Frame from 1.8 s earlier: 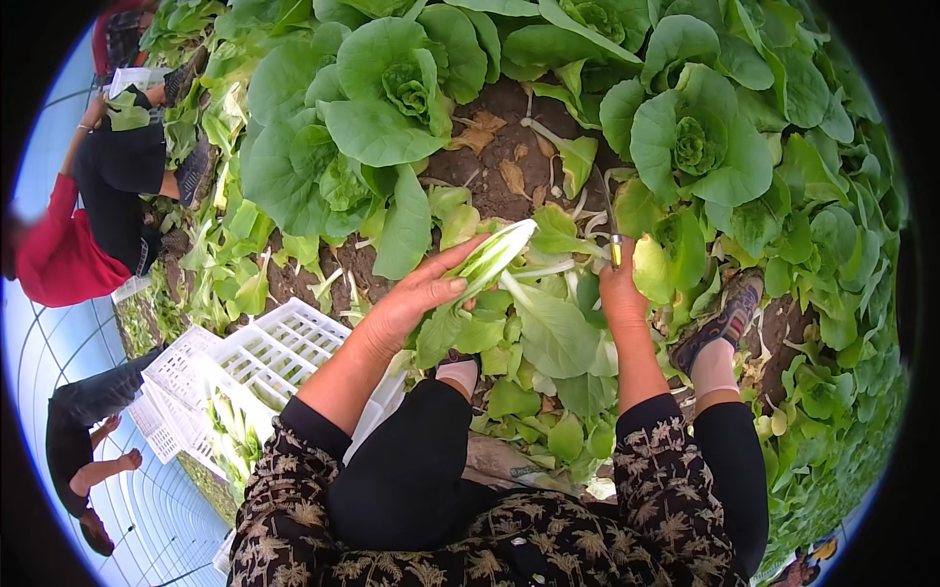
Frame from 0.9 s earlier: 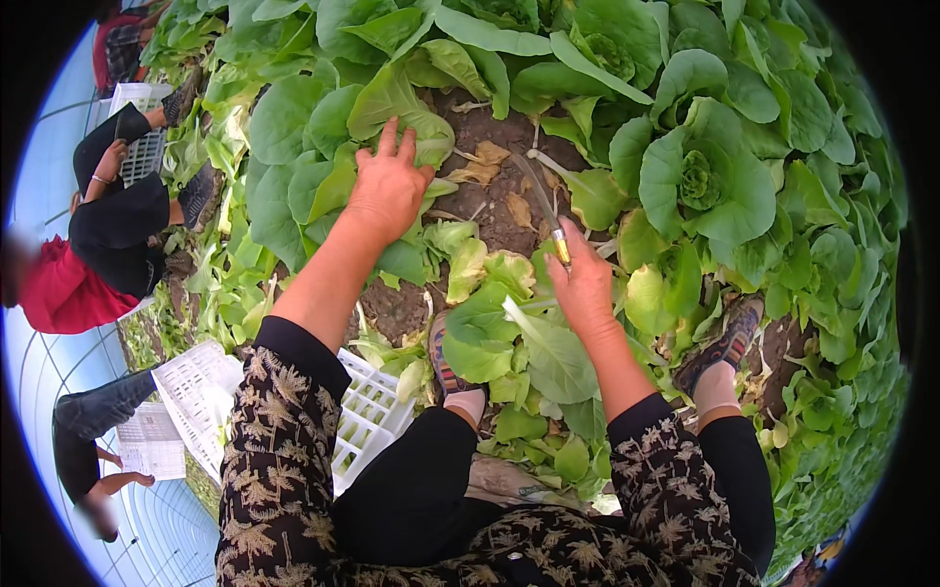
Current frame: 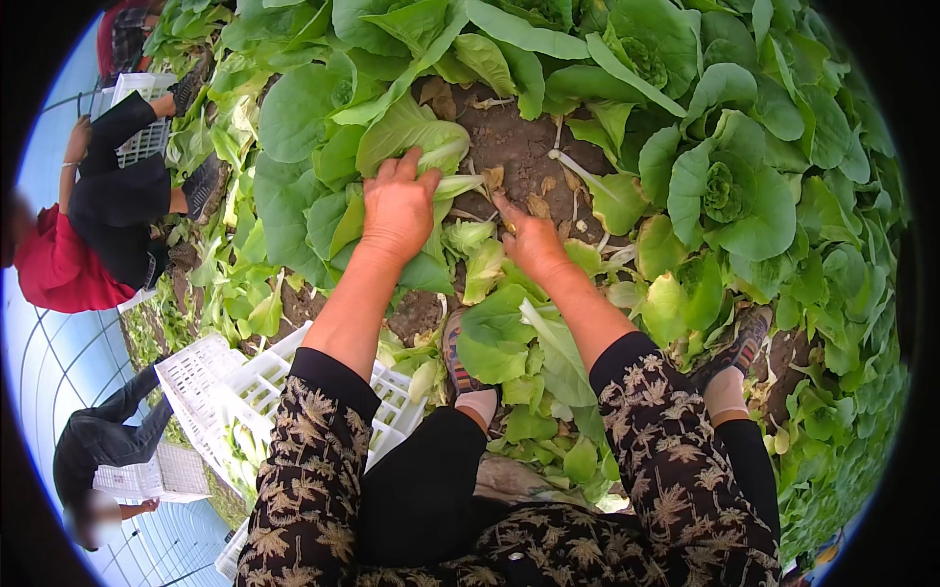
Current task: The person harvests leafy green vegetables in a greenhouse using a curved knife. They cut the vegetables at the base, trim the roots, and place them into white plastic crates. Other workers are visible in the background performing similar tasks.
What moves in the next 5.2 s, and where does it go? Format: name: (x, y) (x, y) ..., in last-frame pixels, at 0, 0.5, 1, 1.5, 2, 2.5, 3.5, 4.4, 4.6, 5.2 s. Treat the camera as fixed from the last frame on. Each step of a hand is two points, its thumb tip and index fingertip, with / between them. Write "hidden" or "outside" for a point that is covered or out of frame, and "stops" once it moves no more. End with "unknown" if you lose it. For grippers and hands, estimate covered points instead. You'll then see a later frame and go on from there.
curved knife with yellow handle: (496, 203) (601, 187) (611, 214) (625, 210) (570, 190) (482, 204) (491, 245) (500, 233) (524, 224) (607, 253)
small slender bok choy: (448, 188) (494, 254) (500, 291) (537, 326) (515, 294) (429, 261) (422, 277) (367, 359) (378, 401) (416, 444)
leafy bok choy head: (411, 144) (476, 194) (548, 320) (545, 299) (520, 259) (435, 238) (425, 250) (458, 364) (457, 414) (465, 479)
large bok choy head: (305, 217) (305, 217) (305, 217) (305, 217) (305, 217) (387, 190) (380, 216) (396, 354) (397, 401) (351, 525)
left hand: (419, 199)/(435, 174) (452, 271)/(484, 232) (489, 333)/(499, 297) (518, 349)/(529, 281) (484, 306)/(484, 270) (394, 257)/(407, 227) (395, 285)/(402, 246) (378, 389)/(390, 331) (384, 427)/(394, 368) (421, 478)/(419, 418)
right hand: (509, 237)/(497, 195) (568, 255)/(598, 212) (616, 276)/(633, 268) (580, 277)/(585, 236) (566, 252)/(561, 224) (486, 243)/(487, 194) (493, 273)/(489, 227) (523, 303)/(547, 288) (559, 294)/(577, 287) (560, 395)/(562, 286)

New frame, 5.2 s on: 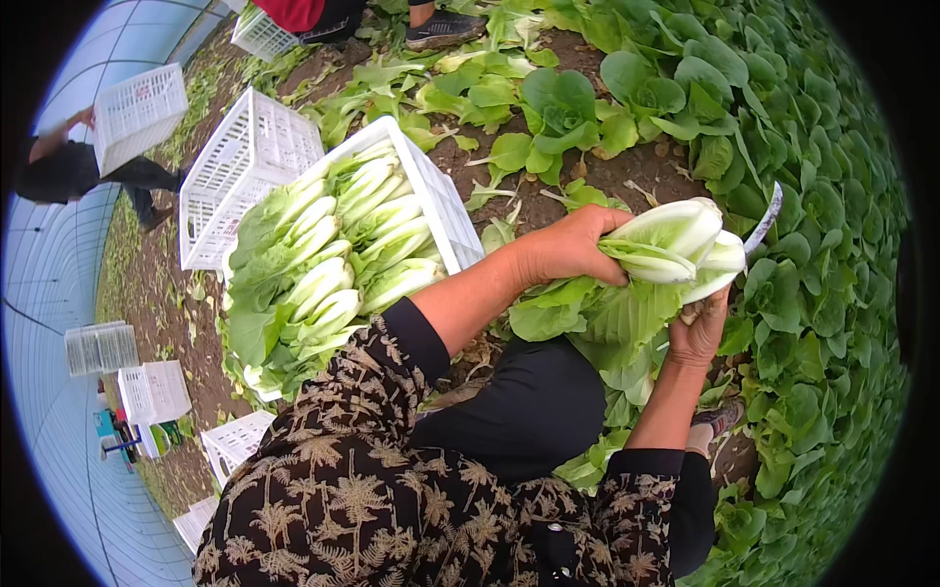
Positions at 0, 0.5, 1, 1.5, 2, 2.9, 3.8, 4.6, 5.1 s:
curved knife with yellow handle: (761, 230) (812, 219) (798, 263) (471, 137) (456, 261) (410, 247) (339, 245) (633, 251) (607, 176)
small slender bok choy: (640, 260) (615, 362) (538, 440) (310, 374) hidden hidden hidden hidden hidden
leafy bok choy head: (702, 269) (678, 311) (578, 400) (301, 328) (374, 304) (354, 309) (357, 295) hidden hidden
large bok choy head: (658, 242) (645, 264) (454, 342) (287, 230) (359, 248) (343, 249) (342, 282) (342, 282) hidden
left hand: (621, 288)/(648, 248) (595, 354)/(627, 280) (558, 384)/(494, 236) (282, 316)/(230, 236) (397, 310)/(381, 242) (395, 328)/(380, 264) (418, 342)/(393, 279) (399, 284)/(418, 236) (581, 153)/(586, 140)
right hand: (715, 283)/(716, 251) (763, 297)/(745, 253) (671, 434)/(632, 186) (451, 200)/(442, 147) (437, 307)/(449, 298) (401, 300)/(425, 285) (371, 277)/(370, 259) (612, 282)/(626, 275) (598, 200)/(611, 177)

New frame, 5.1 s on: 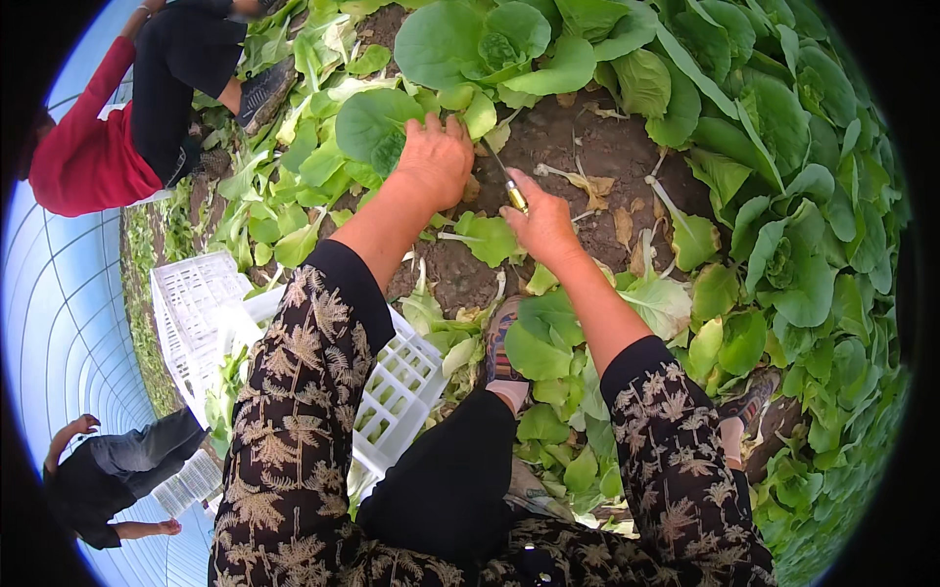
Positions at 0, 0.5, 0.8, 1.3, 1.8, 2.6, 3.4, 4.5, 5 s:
curved knife with yellow handle: (504, 176) (505, 175) (495, 190) (593, 204) (576, 144) (546, 167) (609, 210) (379, 303) (285, 285)
small bok choy head: (389, 135) (414, 159) (416, 171) (541, 243) (485, 134) (469, 157) (530, 363) (297, 415) (342, 446)
broad-leaved bok choy head: (496, 47) (496, 47) (496, 47) (496, 47) (468, 63) (455, 118) (513, 340) (267, 437) (302, 465)
white plastic crate: (195, 320) (195, 320) (195, 320) (195, 320) (195, 320) (195, 320) (195, 320) (270, 290) (284, 327)
left hand: (454, 167)/(456, 142) (423, 184)/(430, 132) (419, 193)/(425, 156) (516, 264)/(529, 237) (476, 119)/(478, 116) (449, 159)/(470, 142) (492, 376)/(548, 314) (284, 440)/(277, 405) (340, 461)/(326, 429)
right hand: (505, 214)/(510, 172) (499, 191)/(501, 162) (505, 222)/(505, 190) (609, 251)/(595, 217) (569, 189)/(585, 147) (549, 194)/(550, 153) (609, 300)/(611, 256) (418, 366)/(434, 338) (331, 316)/(332, 294)

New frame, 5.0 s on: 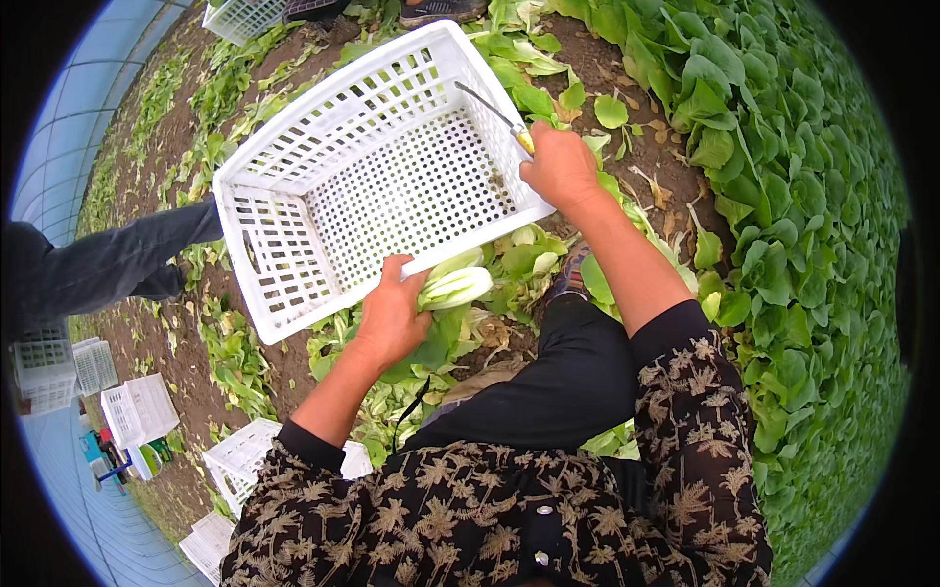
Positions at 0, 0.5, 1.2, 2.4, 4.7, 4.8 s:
curved knife with yellow handle: (504, 120) (605, 152) (651, 305) (678, 289) hidden hidden
small bok choy head: (445, 291) (362, 213) (509, 256) hidden hidden hidden
broad-leaved bok choy head: (444, 270) (405, 213) (513, 226) hidden hidden hidden
white plastic crate: (382, 179) (435, 190) stops
left hand: (421, 313)/(429, 269) (350, 261)/(364, 191) (499, 277)/(503, 223) (590, 220)/(582, 213) (461, 290)/(470, 276) (464, 293)/(474, 277)
right hand: (532, 161)/(541, 147) (603, 200)/(627, 196) (638, 335)/(649, 336) (657, 313)/(665, 319) (593, 441)/(590, 443) (608, 443)/(605, 445)

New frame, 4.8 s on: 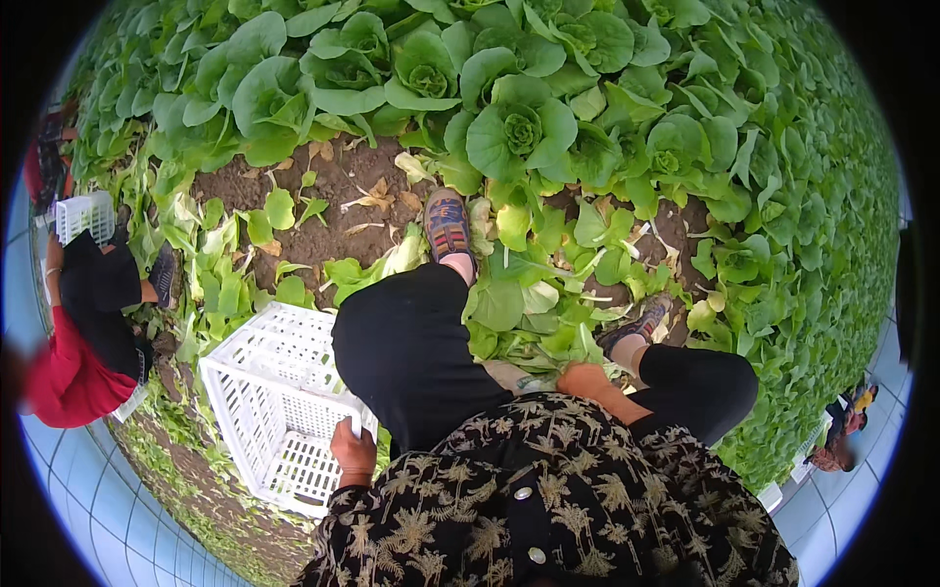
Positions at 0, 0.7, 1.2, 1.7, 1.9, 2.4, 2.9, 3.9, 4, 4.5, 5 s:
curved knife with yellow handle: hidden (609, 295) (835, 346) (760, 313) (738, 305) (699, 291) (701, 289) (706, 285) (703, 284) (691, 284) (682, 278)
white plastic crate: (286, 408) (275, 379) (275, 362) (441, 413) (441, 413) hidden hidden hidden hidden hidden hidden
pale bok choy head: hidden (742, 260) (742, 260) (742, 260) (742, 260) (742, 260) (732, 253) (716, 214) (710, 213) (706, 223) (699, 225)
left hand: (361, 430)/(353, 419) (344, 354)/(335, 344) (345, 334)/(339, 327) (777, 504)/(806, 510) (799, 472)/(814, 464) (754, 314)/(769, 320) (708, 283)/(708, 282) (704, 238)/(705, 236) (698, 237)/(695, 234) (699, 225)/(703, 224) (693, 225)/(697, 223)
right hand: (563, 388)/(566, 386) (597, 322)/(596, 315) (796, 375)/(809, 361) (691, 327)/(697, 319) (678, 323)/(692, 316) (680, 297)/(700, 295) (671, 294)/(688, 284) (692, 288)/(703, 288) (690, 288)/(705, 286) (685, 284)/(698, 277) (679, 275)/(687, 270)

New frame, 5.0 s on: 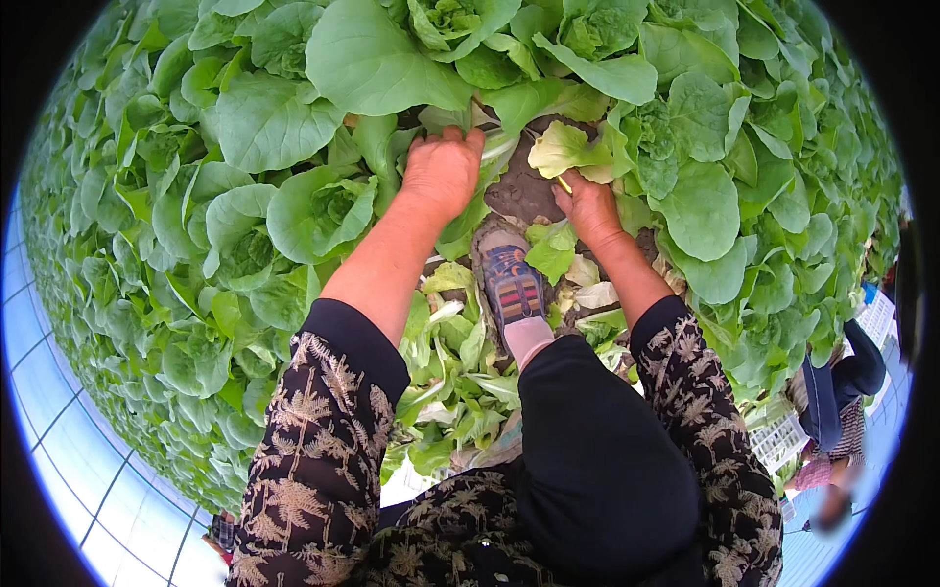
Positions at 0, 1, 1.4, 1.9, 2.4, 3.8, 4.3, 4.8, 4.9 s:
curved knife with yellow handle: (562, 182) (549, 183) (544, 184) (451, 205) (449, 219) (509, 126) (481, 82) (465, 81) (468, 89)
pale bok choy head: (463, 154) (466, 164) (461, 253) (432, 322) (448, 329) (403, 103) stops
large dark-leaved bok choy: (448, 23) (448, 23) (448, 23) (448, 23) (448, 23) (371, 38) (367, 56) stops
left hand: (461, 163)/(467, 144) (443, 181)/(465, 151) (431, 281)/(442, 248) (405, 305)/(434, 285) (454, 351)/(432, 272) (377, 108)/(382, 100) (376, 113)/(384, 104) stops
right hand: (555, 188)/(556, 167) (549, 190)/(550, 169) (539, 225)/(549, 181) (486, 270)/(469, 207) (491, 272)/(471, 225) (504, 144)/(510, 125) (492, 122)/(493, 93) (471, 115)/(471, 80) (471, 128)/(471, 94)

